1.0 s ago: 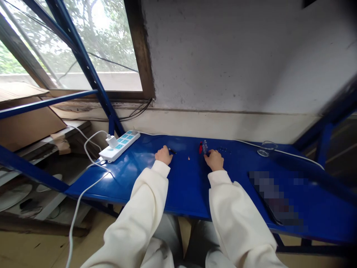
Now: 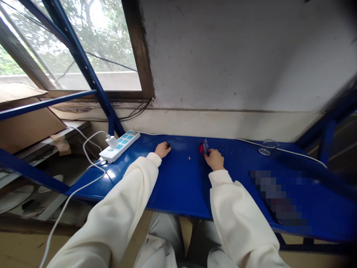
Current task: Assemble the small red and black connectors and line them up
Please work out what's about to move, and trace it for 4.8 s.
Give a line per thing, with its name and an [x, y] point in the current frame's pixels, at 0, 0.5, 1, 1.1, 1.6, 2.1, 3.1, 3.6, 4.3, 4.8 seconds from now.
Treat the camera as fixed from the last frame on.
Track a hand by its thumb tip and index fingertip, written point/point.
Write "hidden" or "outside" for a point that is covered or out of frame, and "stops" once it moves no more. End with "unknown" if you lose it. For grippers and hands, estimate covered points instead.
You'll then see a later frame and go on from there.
red connector: [201, 149] [201, 149] [201, 149] [201, 149] [201, 149] [201, 149] [190, 151] [189, 149] [194, 150] [195, 150]
left hand: [170, 148]/[168, 148] [170, 152]/[167, 151] [170, 154]/[165, 151] [176, 155]/[173, 153] [199, 158]/[203, 147] [200, 153]/[200, 154] [188, 152]/[187, 153] [187, 151]/[187, 149] [190, 158]/[193, 146] [190, 157]/[193, 148]
right hand: [206, 154]/[209, 151] [206, 154]/[209, 152] [206, 154]/[208, 152] [206, 154]/[208, 152] [205, 154]/[207, 153] [205, 154]/[207, 152] [199, 155]/[200, 156] [196, 156]/[196, 157] stops

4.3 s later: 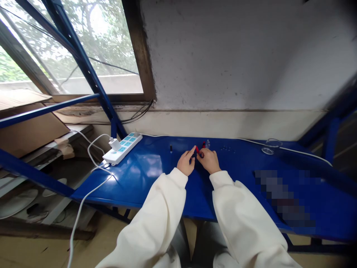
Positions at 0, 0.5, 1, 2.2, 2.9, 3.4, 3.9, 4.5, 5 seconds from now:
red connector: [197, 150] [197, 150] [196, 151] [195, 156] [176, 143] [174, 147] stops
left hand: [193, 158]/[196, 146] [193, 158]/[196, 148] [193, 159]/[195, 150] [193, 156]/[194, 155] [176, 143]/[176, 143] [174, 145]/[174, 145] [174, 146]/[174, 145] [175, 146]/[174, 144] [196, 151]/[202, 140]

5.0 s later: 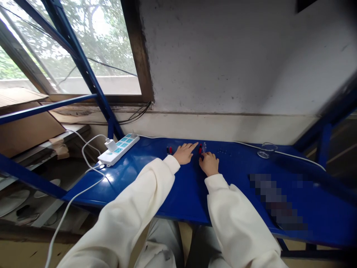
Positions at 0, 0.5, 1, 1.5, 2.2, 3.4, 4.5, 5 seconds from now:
red connector: [200, 150] [200, 151] [189, 154] [187, 152] [186, 151] [192, 153] [174, 148] [175, 149]
clear plastic sleeve: hidden hidden [203, 149] [203, 150] [195, 151] hidden hidden hidden
left hand: [192, 154]/[198, 143] [198, 153]/[200, 149] [188, 153]/[187, 152] [186, 153]/[184, 153] [184, 152]/[182, 152] [190, 155]/[189, 153] [173, 147]/[174, 147] [174, 148]/[175, 148]
right hand: [201, 158]/[202, 155] [201, 158]/[202, 154] [200, 158]/[202, 153] [199, 159]/[201, 154] [201, 150]/[198, 150] [197, 154]/[195, 147] [195, 158]/[193, 149] [195, 157]/[193, 149]

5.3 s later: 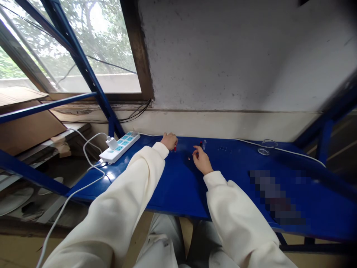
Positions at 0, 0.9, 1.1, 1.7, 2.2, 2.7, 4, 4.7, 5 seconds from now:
black connector: [200, 145] [200, 145] [200, 145] [199, 146] [197, 147] [188, 152] [188, 149] [187, 148] [194, 149]
clear plastic sleeve: hidden hidden hidden hidden [204, 145] [204, 145] [196, 147] stops
left hand: [175, 146]/[176, 145] [175, 145]/[177, 145] [181, 143]/[182, 141] [196, 154]/[201, 141] [197, 148]/[197, 147] [189, 153]/[188, 152] [187, 150]/[185, 150] [186, 149]/[184, 146] [191, 152]/[190, 145]
right hand: [195, 154]/[193, 147] [198, 154]/[194, 151] [200, 156]/[199, 153] [201, 155]/[202, 149] [200, 154]/[202, 149] [198, 153]/[202, 148] [203, 146]/[201, 146] stops

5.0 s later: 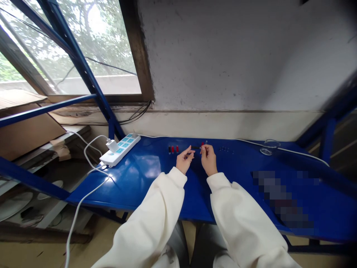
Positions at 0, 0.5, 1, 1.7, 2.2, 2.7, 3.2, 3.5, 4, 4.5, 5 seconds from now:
black connector: [196, 150] [195, 152] [195, 154] [193, 141] [183, 146] stops
left hand: [194, 153]/[192, 146] [194, 153]/[192, 150] [195, 156]/[195, 154] [195, 142]/[195, 140] [181, 145]/[184, 146] [180, 145]/[183, 146] [180, 146]/[182, 146] [185, 144]/[188, 142] [200, 154]/[203, 140] [201, 149]/[204, 145] [199, 150]/[200, 150]
right hand: [204, 148]/[203, 148] [200, 153]/[198, 145] [201, 155]/[199, 145] [200, 155]/[199, 145] [200, 155]/[197, 146] [200, 154]/[197, 146] [200, 154]/[197, 146] [202, 154]/[199, 146] [213, 151]/[212, 145] [213, 151]/[212, 145] [205, 155]/[203, 149]

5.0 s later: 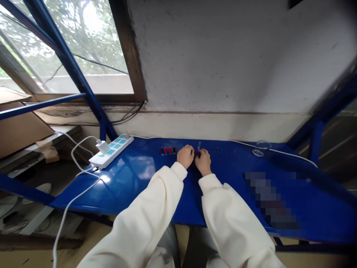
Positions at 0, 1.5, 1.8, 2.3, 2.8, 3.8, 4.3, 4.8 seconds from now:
red connector: [195, 152] [185, 152] [183, 151] [182, 151] [187, 149] [186, 151] [187, 154] [189, 153]
clear plastic sleeve: [199, 146] [193, 144] [191, 148] [190, 150] hidden hidden hidden hidden
left hand: [192, 151]/[194, 152] [183, 153]/[181, 154] [182, 152]/[179, 154] [180, 152]/[178, 153] [184, 154]/[183, 149] [183, 153]/[183, 150] [184, 153]/[183, 151] [187, 155]/[188, 153]
right hand: [199, 157]/[197, 151] [196, 148]/[196, 148] [198, 148]/[196, 148] [197, 148]/[195, 149] [195, 149]/[193, 149] [188, 155]/[185, 150] [188, 156]/[184, 152] [190, 155]/[187, 150]

